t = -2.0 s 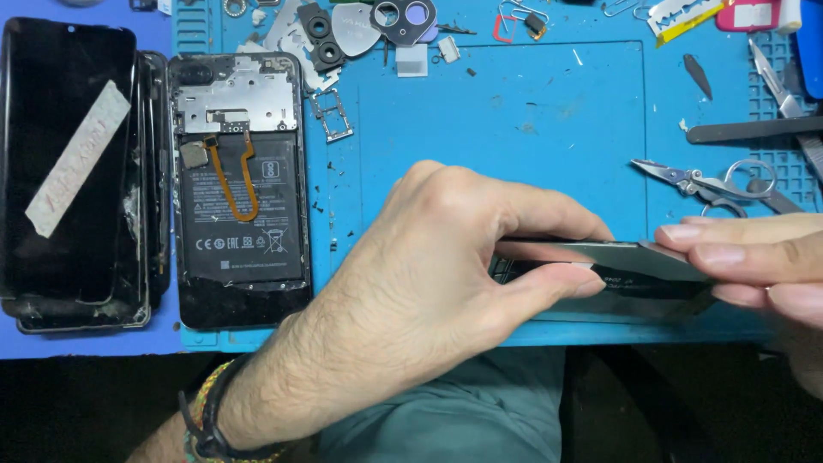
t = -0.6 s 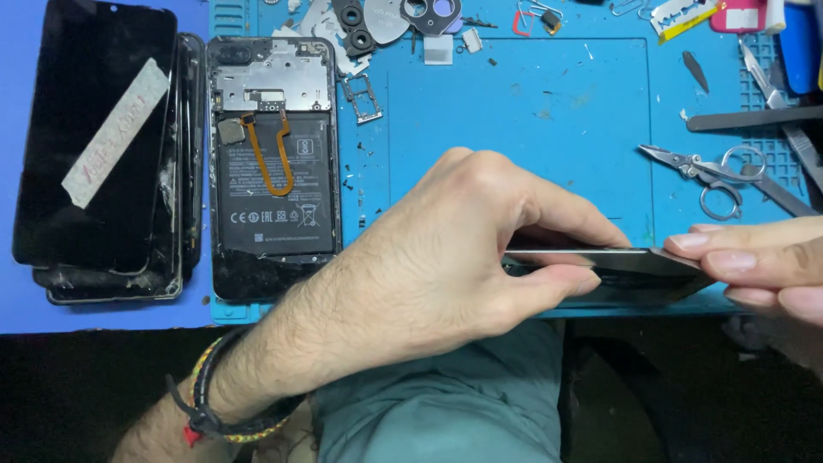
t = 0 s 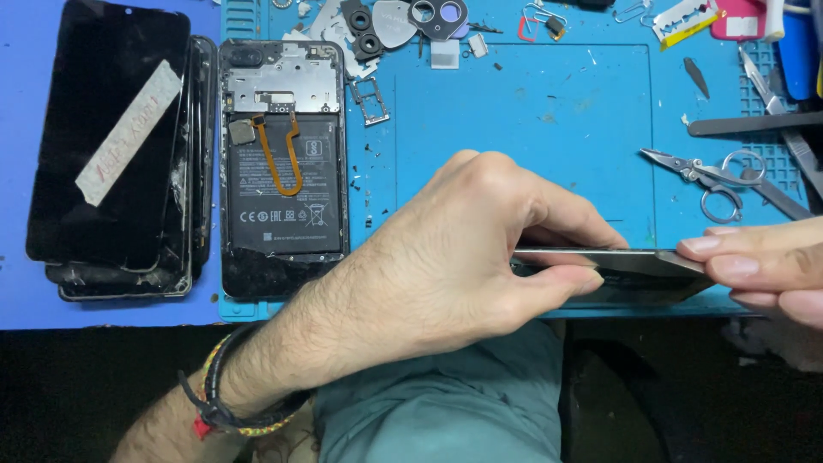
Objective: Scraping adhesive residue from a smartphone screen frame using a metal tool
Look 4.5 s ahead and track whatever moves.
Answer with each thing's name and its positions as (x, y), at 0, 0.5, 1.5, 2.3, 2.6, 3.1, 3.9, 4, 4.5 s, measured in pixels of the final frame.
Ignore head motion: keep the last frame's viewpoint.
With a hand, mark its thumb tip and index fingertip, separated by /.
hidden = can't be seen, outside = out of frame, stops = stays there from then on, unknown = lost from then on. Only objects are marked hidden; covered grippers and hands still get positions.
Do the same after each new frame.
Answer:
smartphone screen panel: (615, 273) (617, 278) (619, 281) (622, 281) (628, 283) (623, 279) (612, 270) (620, 272) (613, 274)
slim metal scraping tool: (689, 264) (628, 261) (680, 264) (678, 264) (688, 261) (684, 254) (641, 234) (685, 239) (655, 239)
right hand: (783, 309)/(727, 267) (738, 308)/(731, 274) (723, 282)/(673, 262) (753, 294)/(717, 261) (748, 265)/(721, 249) (751, 279)/(716, 252) (702, 260)/(702, 237) (716, 270)/(728, 241) (722, 256)/(696, 237)

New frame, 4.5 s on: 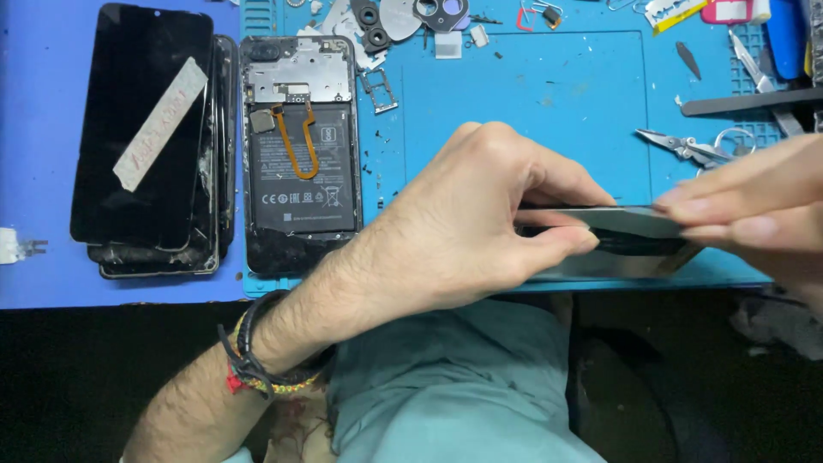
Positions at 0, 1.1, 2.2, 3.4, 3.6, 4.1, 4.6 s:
smartphone screen panel: (613, 240) (616, 242) (572, 241) (537, 253) (535, 256) (541, 250) (544, 251)
slim metal scraping tool: (656, 215) (653, 217) (705, 210) (549, 216) (534, 217) (578, 214) (612, 220)
left hand: (584, 236)/(616, 224) (576, 239)/(617, 228) (509, 240)/(527, 221) (501, 249)/(520, 227) (490, 252)/(511, 226) (502, 249)/(527, 229) (510, 252)/(530, 235)
right hand: (720, 228)/(696, 211) (725, 230)/(688, 202) (755, 236)/(728, 202) (641, 239)/(609, 221) (629, 248)/(620, 227) (692, 244)/(656, 221) (690, 239)/(637, 212)

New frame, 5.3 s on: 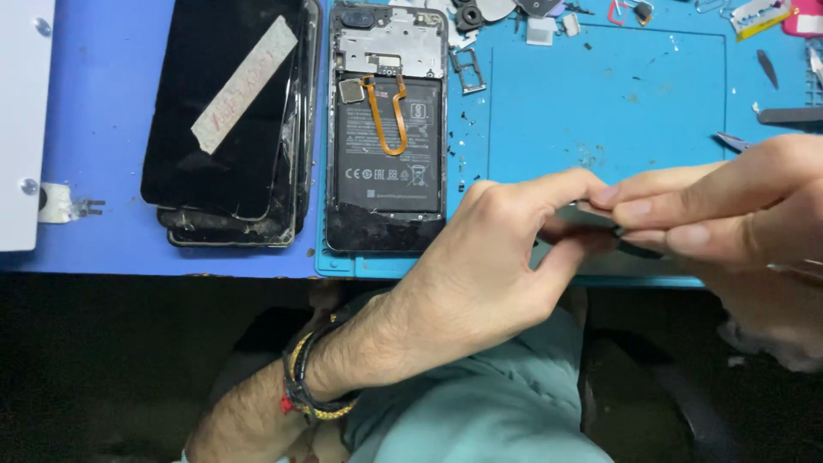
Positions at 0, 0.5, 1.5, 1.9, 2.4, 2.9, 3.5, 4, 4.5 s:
smartphone screen panel: (630, 253) (656, 241) (661, 241) (660, 242) (654, 257) (670, 242) (674, 242) stops
slim metal scraping tool: (602, 212) (667, 219) (647, 219) (714, 227) (615, 222) (717, 222) (728, 222) (674, 218) (672, 217)
left hand: (581, 245)/(616, 217) (607, 245)/(626, 223) (603, 247)/(626, 218) (610, 246)/(627, 224) (592, 243)/(623, 222) (613, 245)/(626, 219) stops
right hand: (685, 244)/(672, 241) (759, 263)/(766, 234) (716, 250)/(711, 233) (751, 242)/(734, 217) (679, 273)/(679, 246) (754, 243)/(742, 212) (766, 233)/(756, 220) (736, 260)/(749, 227) (716, 247)/(746, 221)

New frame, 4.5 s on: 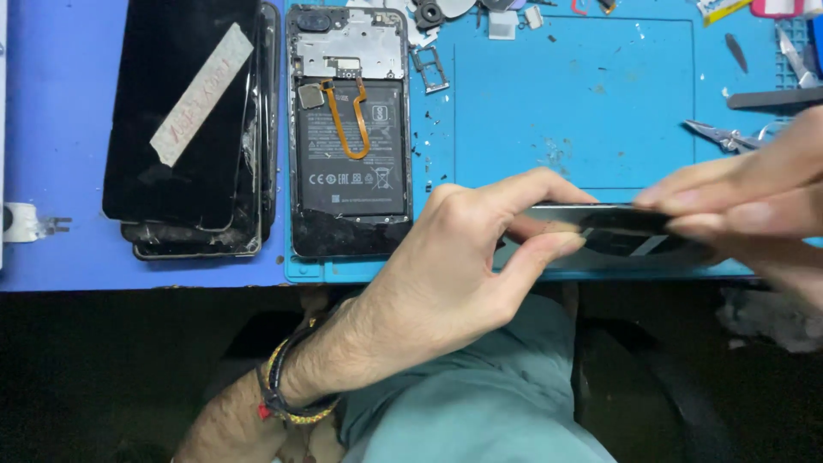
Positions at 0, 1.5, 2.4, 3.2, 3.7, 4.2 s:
smartphone screen panel: (633, 235) (619, 244) (621, 245) (626, 236) (638, 227) (680, 226)
slim metal scraping tool: (646, 210) (587, 208) (585, 204) (629, 204) (806, 59) hidden
left hand: (569, 240)/(590, 218) (561, 240)/(590, 211) (562, 242)/(589, 209) (576, 243)/(601, 212) (571, 237)/(588, 209) (617, 229)/(625, 164)
right hand: (692, 238)/(714, 212) (632, 270)/(670, 231) (655, 259)/(666, 219) (705, 216)/(653, 197) (573, 397)/(549, 324) (809, 181)/(774, 127)

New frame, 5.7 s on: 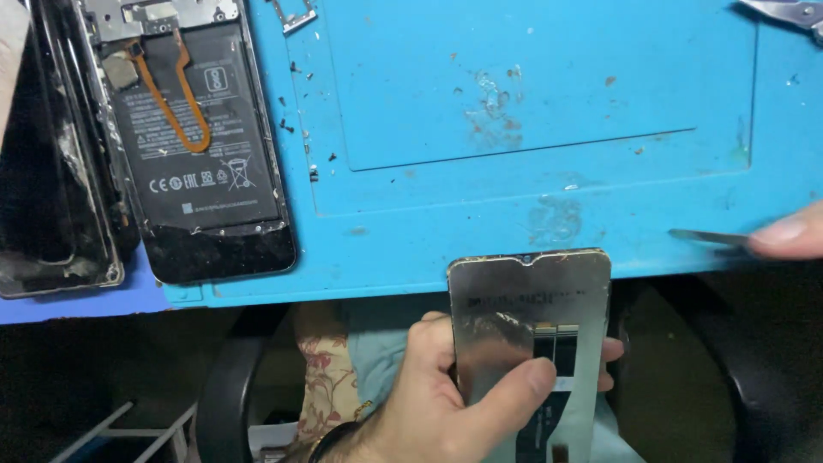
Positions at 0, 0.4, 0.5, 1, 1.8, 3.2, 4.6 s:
smartphone screen panel: (531, 358) (542, 333) (540, 343) (552, 355) (551, 362) (544, 359) (536, 357)
slim metal scraping tool: hidden (695, 297) (700, 279) (668, 291) (650, 274) (663, 282) (662, 271)
left hand: (558, 362)/(597, 343) (540, 287)/(575, 260) (544, 298)/(583, 282) (568, 317)/(583, 317) (578, 314)/(606, 291) (576, 308)/(601, 271) (571, 310)/(597, 275)

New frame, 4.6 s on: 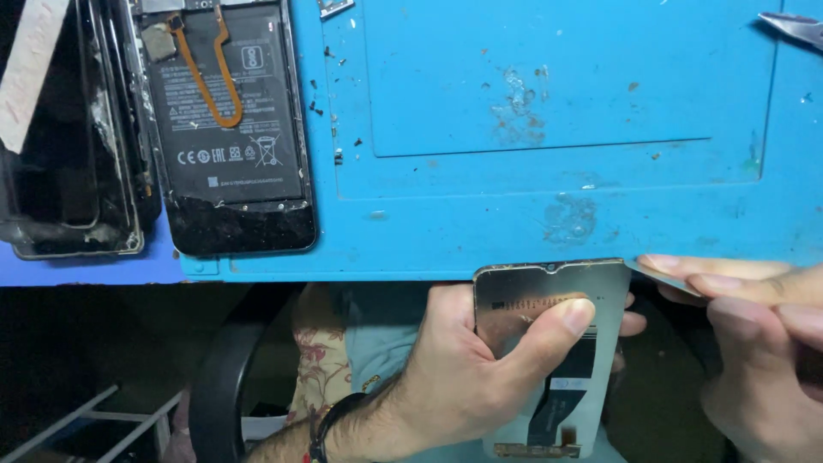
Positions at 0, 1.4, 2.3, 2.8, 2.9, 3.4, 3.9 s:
smartphone screen panel: (547, 356) (550, 331) (497, 419) (496, 402) (499, 393) (501, 381) (498, 382)
slim metal scraping tool: (671, 280) outside (596, 295) (603, 306) (594, 299) (609, 303) (629, 314)
left hand: (587, 311)/(611, 280) (583, 324)/(604, 305) (544, 385)/(590, 388) (543, 355)/(528, 388) (541, 345)/(526, 368) (542, 330)/(546, 329) (532, 333)/(544, 338)
right hand: (737, 291)/(701, 294) (764, 225)/(686, 204) (647, 311)/(630, 263) (672, 237)/(668, 239) (664, 220)/(670, 235) (653, 219)/(672, 235) (646, 230)/(691, 226)

